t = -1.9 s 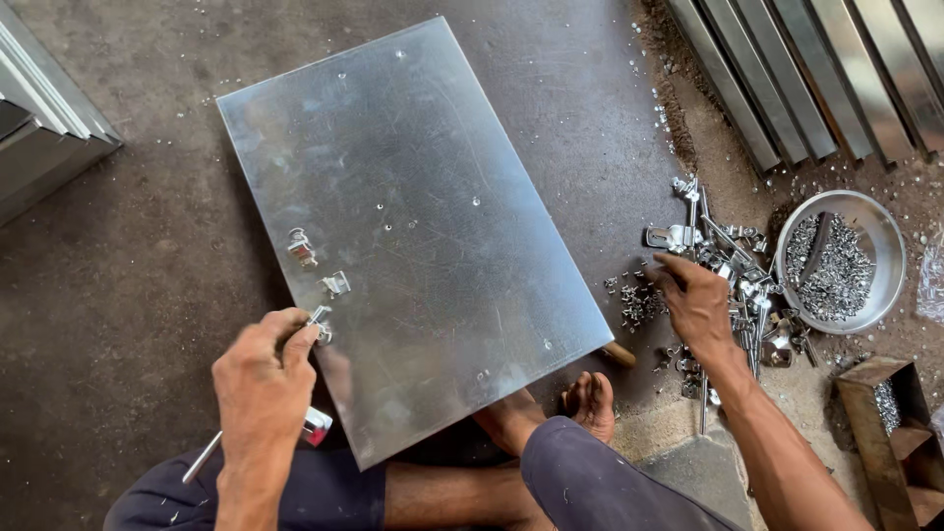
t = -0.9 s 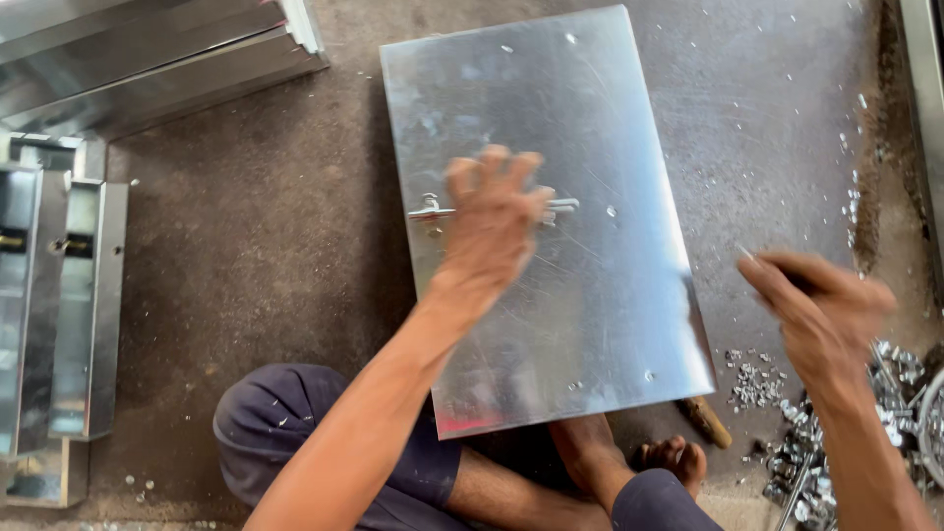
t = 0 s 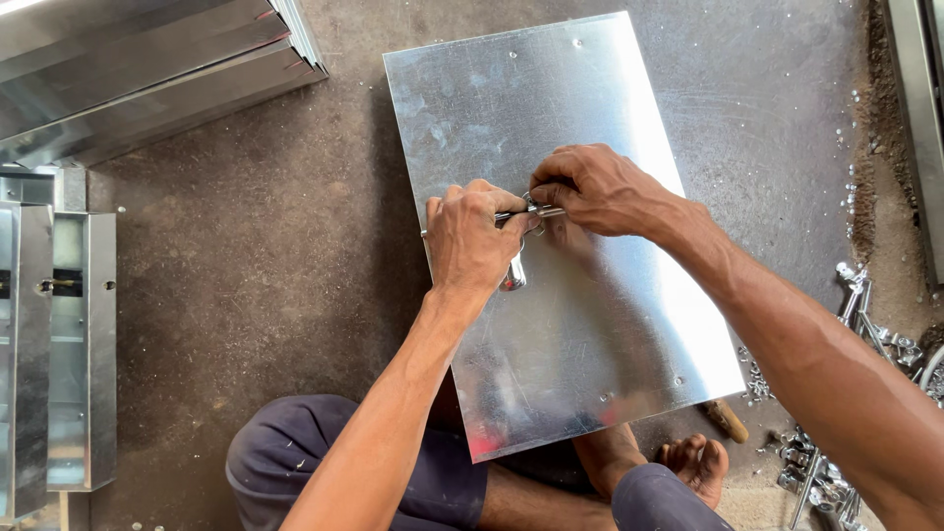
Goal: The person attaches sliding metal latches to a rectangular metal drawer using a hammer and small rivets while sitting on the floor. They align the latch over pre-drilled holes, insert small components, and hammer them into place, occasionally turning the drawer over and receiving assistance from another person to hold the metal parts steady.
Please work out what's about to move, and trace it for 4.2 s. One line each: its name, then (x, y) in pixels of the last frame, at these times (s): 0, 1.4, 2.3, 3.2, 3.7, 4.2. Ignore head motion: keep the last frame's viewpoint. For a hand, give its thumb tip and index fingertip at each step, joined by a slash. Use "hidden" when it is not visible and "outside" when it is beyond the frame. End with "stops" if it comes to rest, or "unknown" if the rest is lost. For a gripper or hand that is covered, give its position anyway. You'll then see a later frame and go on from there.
shallow metal drawer: (558, 236) (558, 236) (558, 236) (768, 176) (580, 217) (541, 197)
sliding metal latch with hasp: (504, 224) (503, 232) (510, 228) (620, 302) (700, 356) (604, 312)
small metal latch bracket: (534, 209) (542, 229) (548, 218) hidden hidden hidden
left hand: (533, 218)/(524, 209) (530, 218)/(533, 209) (530, 226)/(535, 216) (893, 346)/outside (561, 354)/(563, 331) (508, 251)/(535, 237)
right hand: (535, 193)/(538, 190) (547, 231)/(544, 219) (543, 228)/(546, 206) (776, 300)/(763, 263) (702, 326)/(657, 279) (662, 300)/(609, 281)

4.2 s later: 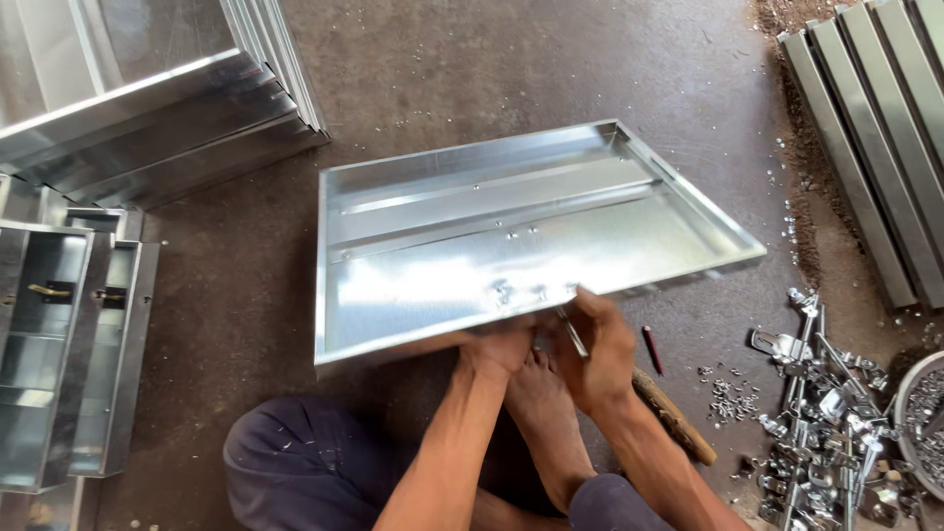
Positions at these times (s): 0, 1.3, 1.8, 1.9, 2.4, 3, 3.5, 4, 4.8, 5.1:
shallow metal drawer: (516, 236) (500, 231) (500, 234) (492, 233) (499, 224) (502, 228) (542, 249) (552, 234) (567, 217) (562, 211)
sliding metal latch with hasp: (572, 333) (529, 365) (529, 367) (528, 365) (525, 358) (528, 357) (587, 381) (568, 364) (575, 343) (575, 343)
wooden-handled hammer: (664, 410) (656, 401) (613, 362) (600, 335) (599, 295) (792, 415) (694, 272) (666, 287) (608, 291) (604, 287)
left hand: (484, 280)/(506, 267) (470, 281)/(493, 271) (468, 277)/(491, 267) (469, 277)/(493, 268) (469, 275)/(495, 267) (470, 271)/(495, 263) (510, 290)/(536, 284) (506, 296)/(533, 289) (513, 296)/(586, 267) (515, 311)/(580, 269)
right hand: (586, 298)/(551, 290) (670, 440)/(686, 431) (648, 436)/(642, 435) (625, 403)/(622, 404) (601, 351)/(610, 383) (678, 379)/(652, 380) (649, 362)/(676, 332) (643, 356)/(666, 347) (635, 354)/(623, 371) (633, 342)/(627, 364)

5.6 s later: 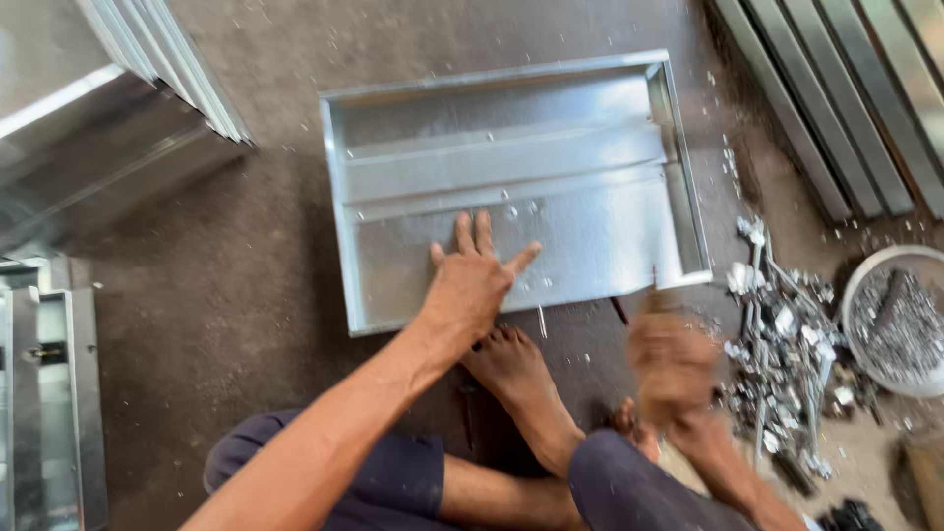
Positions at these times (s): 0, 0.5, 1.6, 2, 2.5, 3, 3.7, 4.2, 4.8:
shallow metal drawer: (512, 192) (513, 195) outside outside outside outside outside stops
shallow metal drawer: (41, 52) (41, 52) (41, 52) (41, 52) (41, 52) (41, 52) outside outside (456, 218)
sliding metal latch with hasp: (541, 320) (541, 320) outside outside outside hidden hidden hidden hidden
wooden-handled hammer: (659, 332) (626, 372) (574, 330) stops
left hand: (475, 289)/(534, 238) (472, 302)/(526, 242) (619, 352)/(627, 340) (454, 346)/(468, 320) (589, 288)/(602, 217) (595, 241)/(602, 194) (388, 318)/(394, 324) (195, 274)/(217, 257) (313, 224)/(344, 214)
right hand: (599, 317)/(593, 333) (662, 422)/(674, 430) outside outside outside (553, 8)/outside outside (513, 272)/(508, 243) (425, 249)/(451, 200)

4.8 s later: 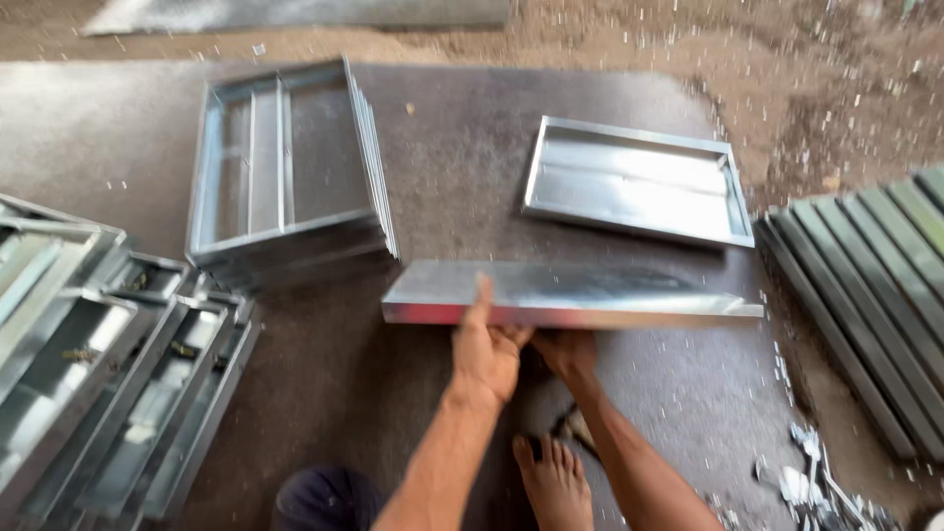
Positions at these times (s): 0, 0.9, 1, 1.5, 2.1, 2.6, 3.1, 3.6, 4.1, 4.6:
shallow metal drawer: (568, 295) (530, 325) (533, 320) (545, 316) stops
wooden-handled hammer: (578, 431) (578, 431) (578, 431) (578, 431) (578, 431) (578, 431) (578, 431) (706, 484) outside outside
small metal latch bracket: hidden hidden hidden hidden hidden hidden (764, 502) (696, 447) (707, 455) (741, 474)
left hand: (481, 279)/(497, 281) (471, 404)/(465, 400) (471, 405)/(465, 389) (739, 486)/(737, 476) outside outside/(849, 520) (792, 513)/(795, 512) (695, 450)/(703, 437) (699, 457)/(699, 445) (742, 471)/(753, 470)
right hand: (529, 340)/(557, 310) (678, 413)/(680, 408) (681, 406)/(688, 400) (843, 520)/(840, 506) outside outside outside (750, 514)/(764, 489) outside outside

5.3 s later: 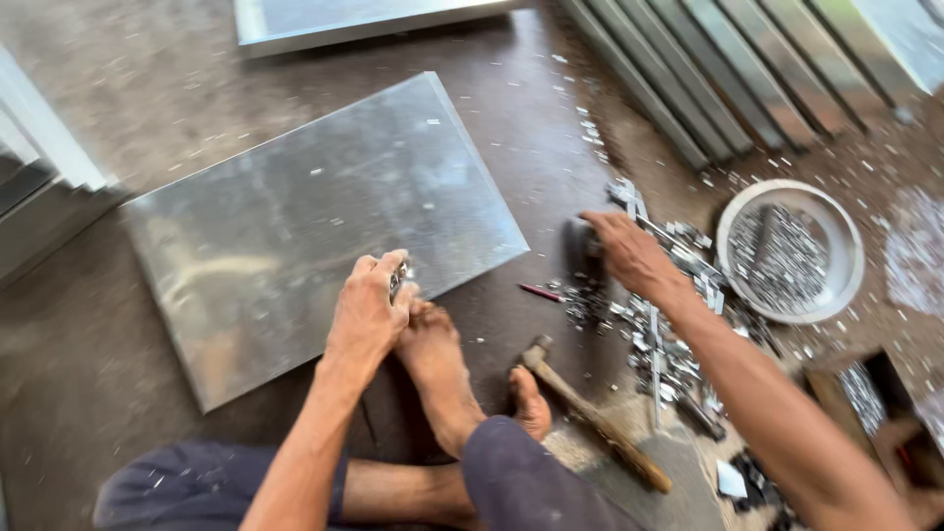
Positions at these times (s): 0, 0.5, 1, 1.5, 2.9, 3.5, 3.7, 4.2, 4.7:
sliding metal latch with hasp: (593, 243) (627, 226) (331, 219) (376, 243) (281, 223) (270, 279) (271, 272) (283, 276) (290, 278)
small metal latch bracket: (400, 276) (290, 271) (279, 275) (329, 265) (333, 206) (302, 262) (296, 255) (302, 256) (307, 256)
small metal latch bracket: (397, 289) (363, 272) (363, 272) hidden (325, 238) (342, 309) (347, 298) (361, 301) (364, 309)
left hand: (414, 285)/(403, 252) (324, 308)/(299, 272) (269, 287)/(265, 271) (317, 278)/(320, 257) (314, 282)/(305, 264) (275, 317)/(264, 294) (287, 311)/(281, 293) (294, 312)/(291, 299) (299, 262)/(285, 263)
right hand: (603, 248)/(582, 216) (665, 227)/(652, 223) (367, 255)/(366, 254) (422, 271)/(412, 270) (324, 254)/(315, 256) (333, 276)/(331, 268) (341, 284)/(318, 262) (356, 286)/(328, 265) (368, 287)/(329, 268)

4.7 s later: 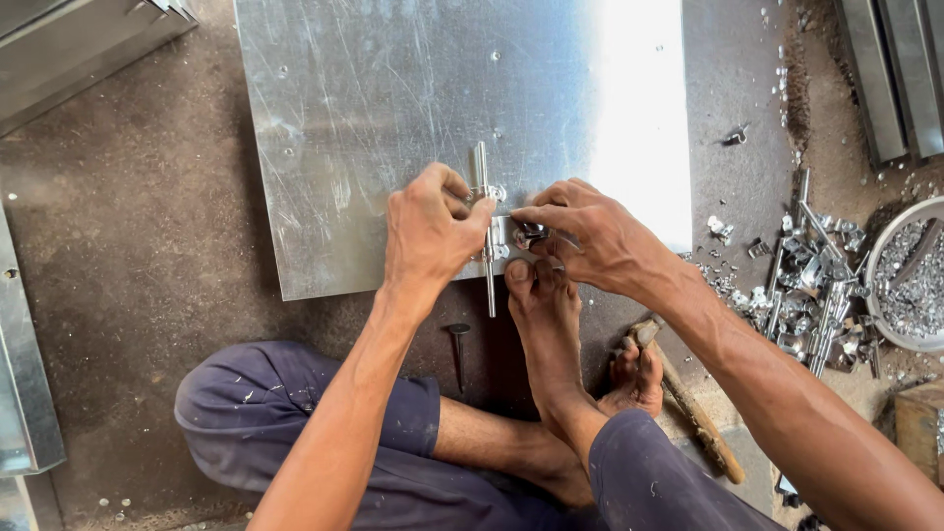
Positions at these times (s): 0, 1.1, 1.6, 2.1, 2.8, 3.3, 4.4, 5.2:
short red marking pencil: hidden (697, 285) (528, 264) (514, 266) (485, 263) (513, 156) (475, 165) (562, 237)
small metal latch bracket: (487, 193) (482, 164) (476, 166) stops
left hand: (487, 203)/(464, 197) (493, 250)/(481, 142) (489, 251)/(476, 146) (491, 250)/(476, 144) (489, 245)/(475, 144) (488, 247)/(479, 141) (488, 247)/(468, 136) (479, 234)/(467, 180)
right hand: (554, 252)/(515, 218) (682, 291)/(695, 281) (515, 269)/(512, 249) (503, 275)/(498, 252) (480, 280)/(467, 256) (512, 164)/(514, 153) (471, 177)/(466, 157) (569, 235)/(552, 235)

